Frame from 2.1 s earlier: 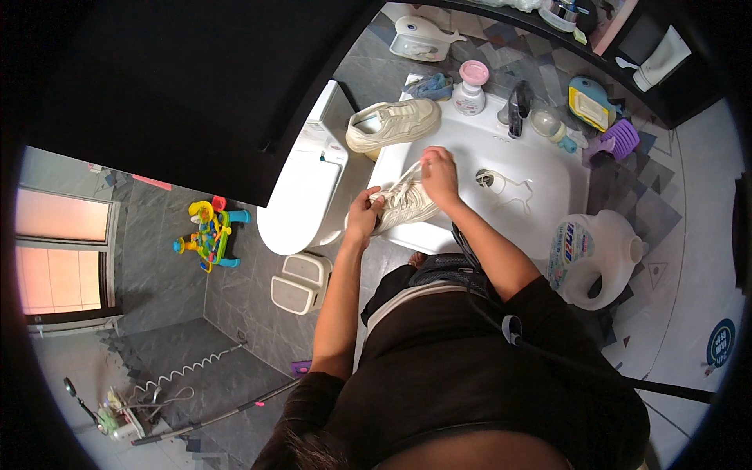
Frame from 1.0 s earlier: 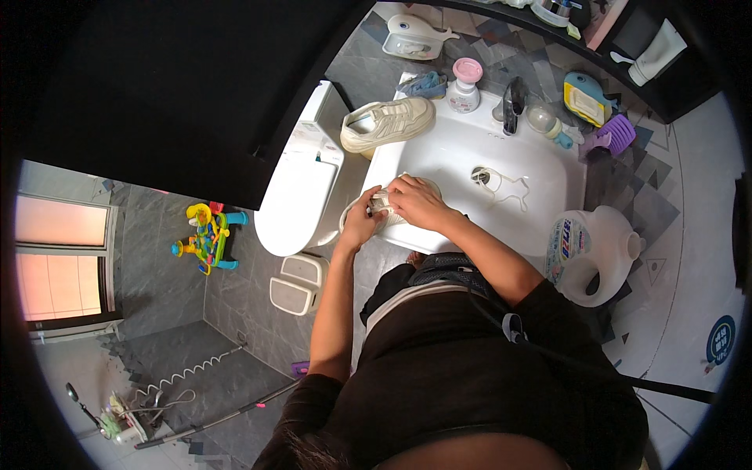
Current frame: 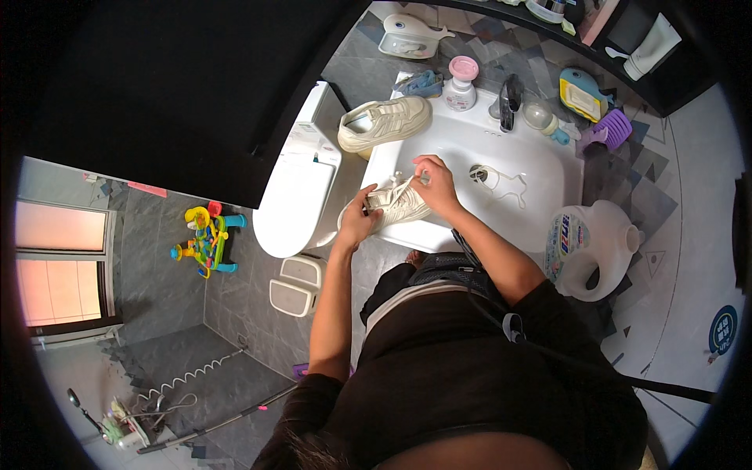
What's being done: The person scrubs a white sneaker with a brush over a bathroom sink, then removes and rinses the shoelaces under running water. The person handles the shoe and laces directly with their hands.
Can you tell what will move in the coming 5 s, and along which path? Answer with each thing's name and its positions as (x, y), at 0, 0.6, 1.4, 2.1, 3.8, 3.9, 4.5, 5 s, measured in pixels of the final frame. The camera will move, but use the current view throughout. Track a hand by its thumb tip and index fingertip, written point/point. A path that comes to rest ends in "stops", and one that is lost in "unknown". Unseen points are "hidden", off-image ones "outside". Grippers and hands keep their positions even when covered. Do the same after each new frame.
white shoelace: (404, 186) (388, 201) (403, 185) (406, 185) (381, 197) stops
right hand: (413, 180)/(418, 177) (397, 211)/(394, 203) (408, 183)/(411, 175) (417, 175)/(424, 173) (388, 197)/(385, 192) (388, 198)/(386, 192) (393, 200)/(393, 199) (395, 191)/(397, 187)

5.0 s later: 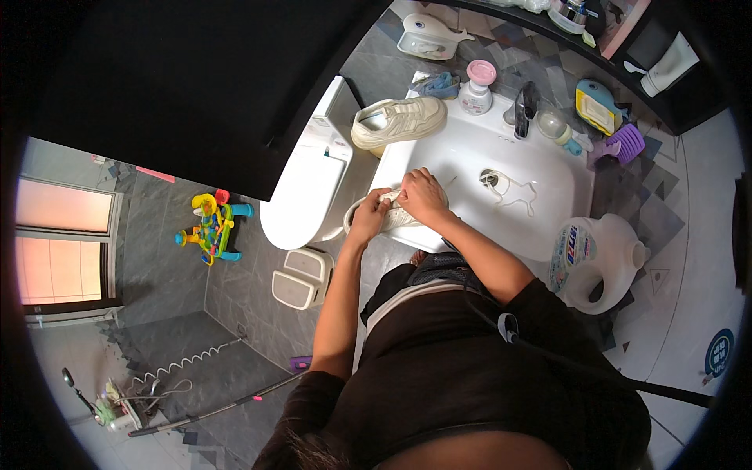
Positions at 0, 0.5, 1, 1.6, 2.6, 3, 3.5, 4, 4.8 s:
white shoelace: (395, 195) (394, 195) (400, 187) (400, 190) (425, 173) (397, 190) (418, 174) (412, 188) (411, 191)
left hand: (389, 200)/(390, 192) (393, 201)/(388, 191) (384, 199)/(382, 190) (387, 200)/(383, 190) (391, 199)/(384, 190) (389, 200)/(384, 190) (390, 201)/(382, 189) (398, 206)/(382, 182) (397, 207)/(381, 179)
right hand: (406, 191)/(409, 187) (406, 198)/(407, 192) (416, 185)/(420, 181) (414, 181)/(414, 179) (460, 155)/(460, 151) (408, 185)/(404, 178) (438, 160)/(439, 158) (426, 189)/(422, 180) (418, 193)/(422, 189)

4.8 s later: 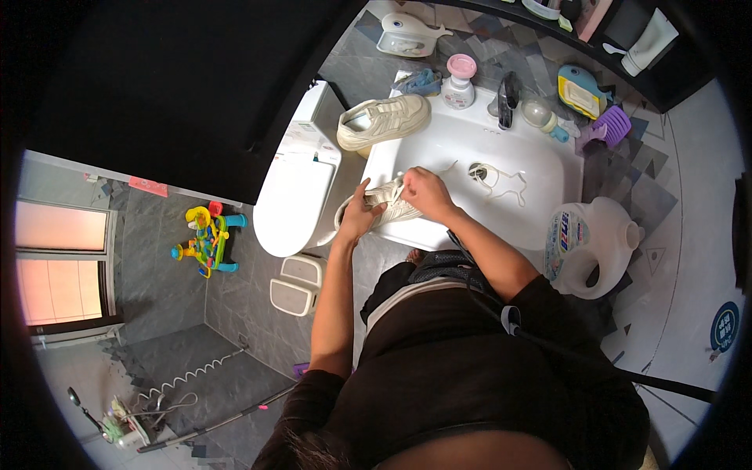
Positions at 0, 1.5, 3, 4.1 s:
white shoelace: (399, 189) (391, 193) (413, 177) (413, 176)
right hand: (406, 190)/(409, 186) (400, 204)/(401, 199) (425, 166)/(430, 158) (427, 170)/(432, 166)

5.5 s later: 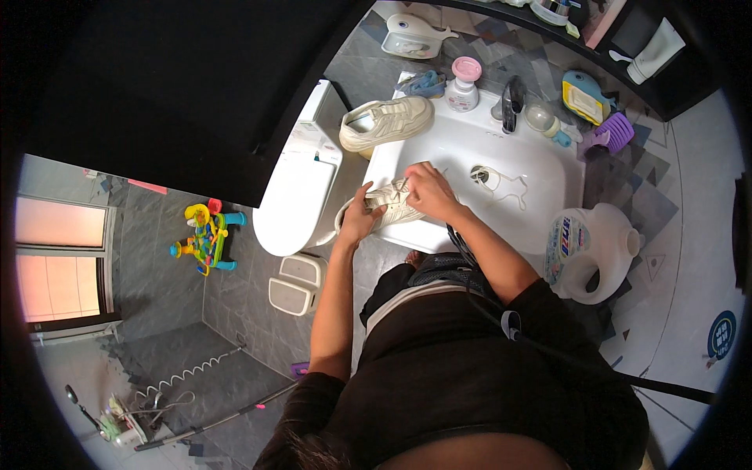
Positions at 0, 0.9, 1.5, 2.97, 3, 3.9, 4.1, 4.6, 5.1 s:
white shoelace: (401, 189) (414, 185) (397, 192) (422, 180) (422, 178) (442, 176) (433, 174) (398, 194) (393, 194)
right hand: (413, 195)/(412, 189) (423, 179)/(425, 174) (406, 202)/(407, 197) (440, 171)/(443, 163) (436, 174)/(439, 164) (461, 156)/(465, 154) (447, 171)/(451, 166) (404, 197)/(403, 193) (397, 193)/(398, 190)

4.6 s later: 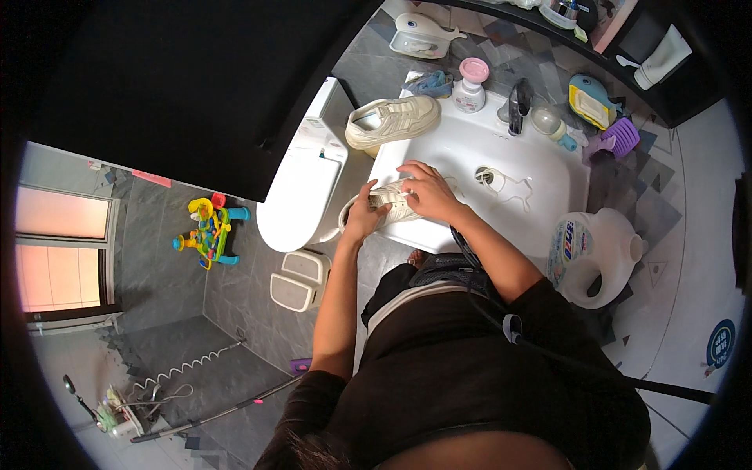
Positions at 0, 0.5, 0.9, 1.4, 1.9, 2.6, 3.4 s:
right hand: (408, 196)/(407, 192) (401, 192)/(402, 189) (406, 192)/(405, 189) (410, 188)/(410, 181) (413, 180)/(414, 178) (404, 188)/(403, 184) (408, 187)/(404, 184)

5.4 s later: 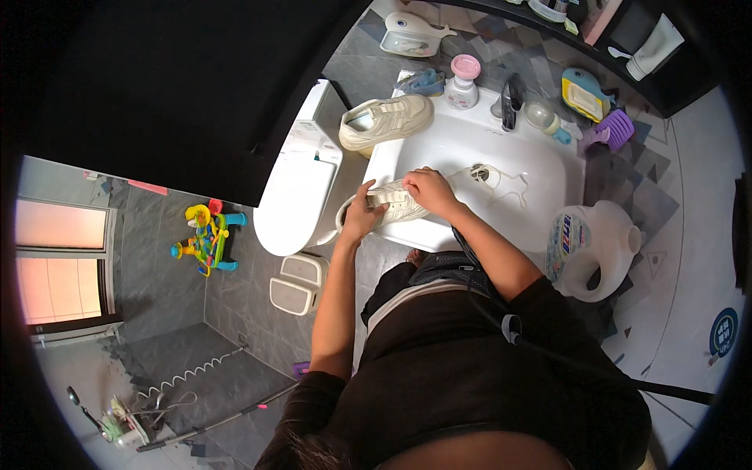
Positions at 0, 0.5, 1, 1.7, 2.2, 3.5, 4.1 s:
white shoelace: (405, 187) (401, 193) (423, 187) (472, 185) (408, 199) (422, 200) (501, 186)
right hand: (408, 187)/(407, 186) (402, 191)/(409, 187) (441, 171)/(450, 171) (534, 172)/(539, 177) (409, 188)/(409, 184) (424, 201)/(427, 197) (519, 191)/(521, 196)

